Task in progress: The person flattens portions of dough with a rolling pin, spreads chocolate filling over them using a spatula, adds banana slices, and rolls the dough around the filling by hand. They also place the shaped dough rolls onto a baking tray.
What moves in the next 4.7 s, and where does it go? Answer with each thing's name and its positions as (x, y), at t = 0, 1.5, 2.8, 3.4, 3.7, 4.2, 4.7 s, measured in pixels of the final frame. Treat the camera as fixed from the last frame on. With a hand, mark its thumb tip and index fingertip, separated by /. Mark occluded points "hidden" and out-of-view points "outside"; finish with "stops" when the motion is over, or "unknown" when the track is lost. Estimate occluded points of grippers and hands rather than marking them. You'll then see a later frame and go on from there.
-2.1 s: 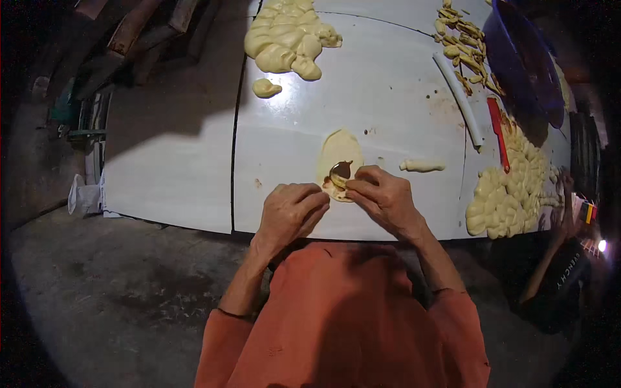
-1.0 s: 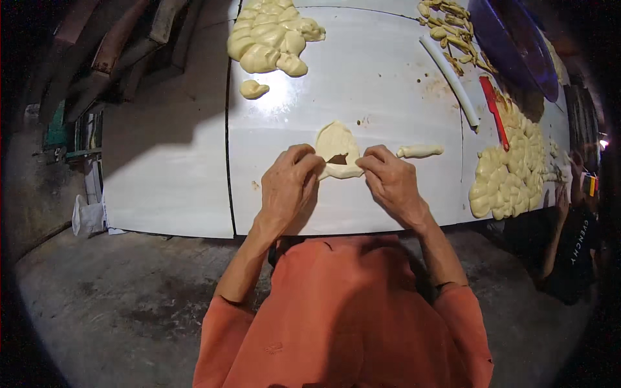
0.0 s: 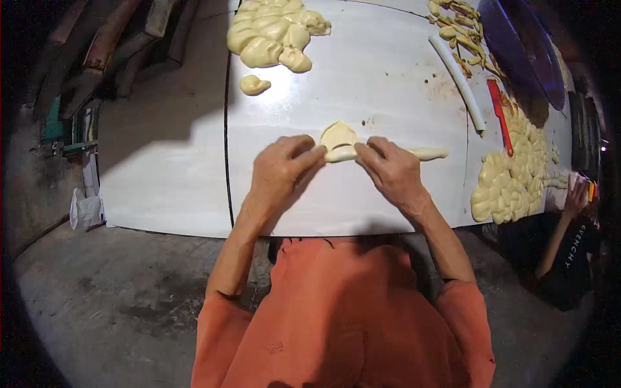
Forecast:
filled dough roll: (340, 147) (339, 128) (424, 155) hidden hidden hidden hidden
left hand: (320, 166)/(321, 151) (320, 136)/(319, 118) (400, 154)/(397, 143) unknown
right hand: (362, 161)/(360, 148) (360, 132)/(360, 112) (439, 156)/(437, 141) unknown

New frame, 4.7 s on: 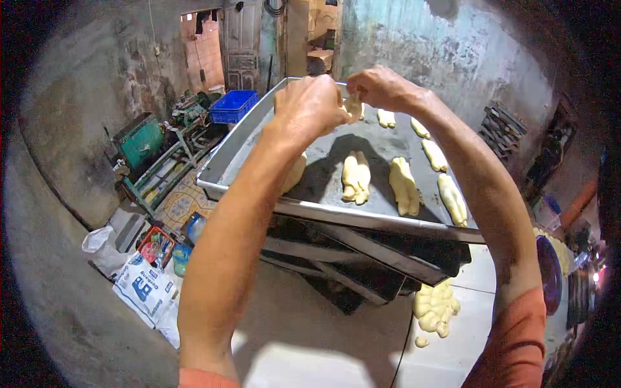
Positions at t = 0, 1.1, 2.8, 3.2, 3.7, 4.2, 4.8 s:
filled dough roll: (351, 109) (387, 149) (387, 151) hidden hidden hidden hidden
filled dough roll: (346, 105) hidden (380, 149) hidden hidden hidden hidden
piece of pale dough: (454, 306) (454, 306) (454, 306) (454, 306) (445, 299) (444, 303) (458, 318)
left hand: (346, 118)/(325, 106) (383, 149)/(378, 138) (346, 184)/(333, 166) (282, 214)/(281, 173) (385, 367)/(383, 356) (433, 347)/(429, 337) (450, 311)/(451, 308)
right hand: (358, 91)/(351, 89) (390, 130)/(391, 129) (391, 179)/(385, 162) (500, 273)/(499, 261) (451, 298)/(454, 291) (451, 304)/(454, 296) (462, 316)/(456, 317)

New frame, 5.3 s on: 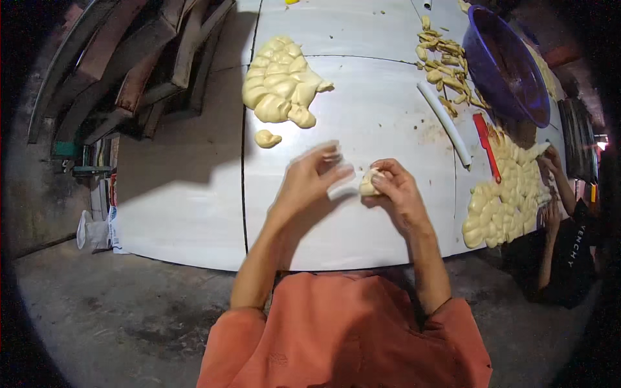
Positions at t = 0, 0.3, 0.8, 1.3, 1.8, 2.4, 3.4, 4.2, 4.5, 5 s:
piece of pale dough: (371, 182) (343, 209) (344, 221) (343, 207) stops
white rolling pin: (446, 122) (446, 122) (446, 122) (446, 122) (391, 147) (340, 155) (344, 245) (336, 166) (371, 143) (399, 138)
left hand: (344, 166)/(332, 143) (339, 204)/(334, 189) (351, 231)/(344, 194) (345, 250)/(340, 217) (331, 244)/(315, 215) (319, 135)/(305, 106) (340, 254)/(326, 222) (315, 123)/(303, 97) (302, 159)/(291, 130) (347, 197)/(330, 159)
right hand: (373, 176)/(370, 165) (349, 199)/(351, 193) (332, 239)/(346, 196) (381, 196)/(391, 171) (417, 174)/(422, 155) (351, 129)/(355, 106) (366, 248)/(363, 228) (350, 138)/(352, 108) (380, 162)/(381, 143) (350, 204)/(352, 163)

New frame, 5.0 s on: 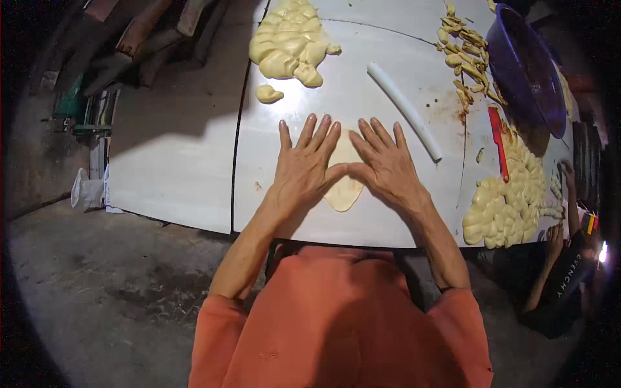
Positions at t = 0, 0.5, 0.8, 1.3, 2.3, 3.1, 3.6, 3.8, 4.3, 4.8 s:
piece of pale dough: (309, 75) (309, 75) (309, 75) (349, 73) (342, 81) (409, 162) (402, 169) (397, 167) (403, 168) (409, 167)
left hand: (346, 166)/(334, 124) (330, 203)/(321, 164) (299, 125)/(288, 95) (290, 87)/(282, 63) (325, 79)/(332, 73) (379, 177)/(388, 154) (395, 189)/(401, 172) (394, 188)/(398, 172) (401, 202)/(396, 163) (416, 202)/(407, 160)
right hand: (349, 173)/(356, 132) (358, 141)/(363, 119) (325, 80)/(333, 61) (349, 64)/(343, 63) (339, 81)/(346, 89) (408, 163)/(410, 152) (409, 166)/(407, 151) (409, 172)/(405, 157) (399, 211)/(407, 163) (418, 136)/(429, 113)

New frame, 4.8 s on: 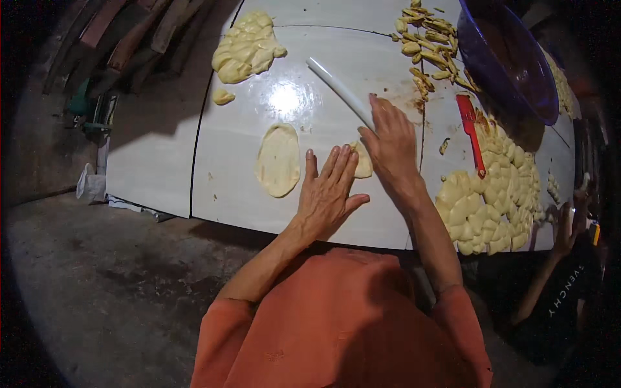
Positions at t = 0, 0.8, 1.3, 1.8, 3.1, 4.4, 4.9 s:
white rolling pin: (352, 99) (354, 141) (358, 134) (357, 201) (417, 114) stops
red spatula: (471, 133) (471, 133) (471, 133) (471, 133) (471, 133) (531, 92) (477, 122)
left hand: (366, 196)/(353, 152) (337, 113)/(323, 89) (355, 115)/(345, 71) (350, 206)/(341, 168) (356, 147)/(348, 112) (258, 134)/(238, 111) (257, 133)/(237, 111)
right hand: (364, 126)/(372, 102) (373, 118)/(384, 96) (371, 147)/(377, 126) (370, 215)/(371, 187) (351, 149)/(361, 115) (536, 110)/(539, 111) (475, 130)/(480, 137)

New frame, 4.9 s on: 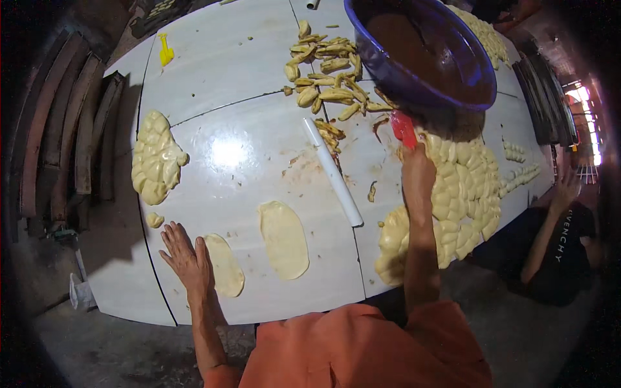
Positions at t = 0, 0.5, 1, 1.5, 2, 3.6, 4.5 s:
red spatula: (408, 136) (377, 172) (319, 237) (435, 83) (419, 72) (312, 241) (419, 70)
left hand: (198, 238)/(173, 222) (200, 234)/(173, 219) (201, 229)/(172, 216) (200, 249)/(171, 236) (198, 251)/(172, 239) (200, 244)/(172, 234) (210, 282)/(179, 276)
right hand: (407, 147)/(415, 150) (387, 179)/(388, 184) (331, 248)/(342, 244) (445, 101)/(446, 93) (422, 74)/(426, 73) (327, 241)/(333, 235) (422, 68)/(430, 66)

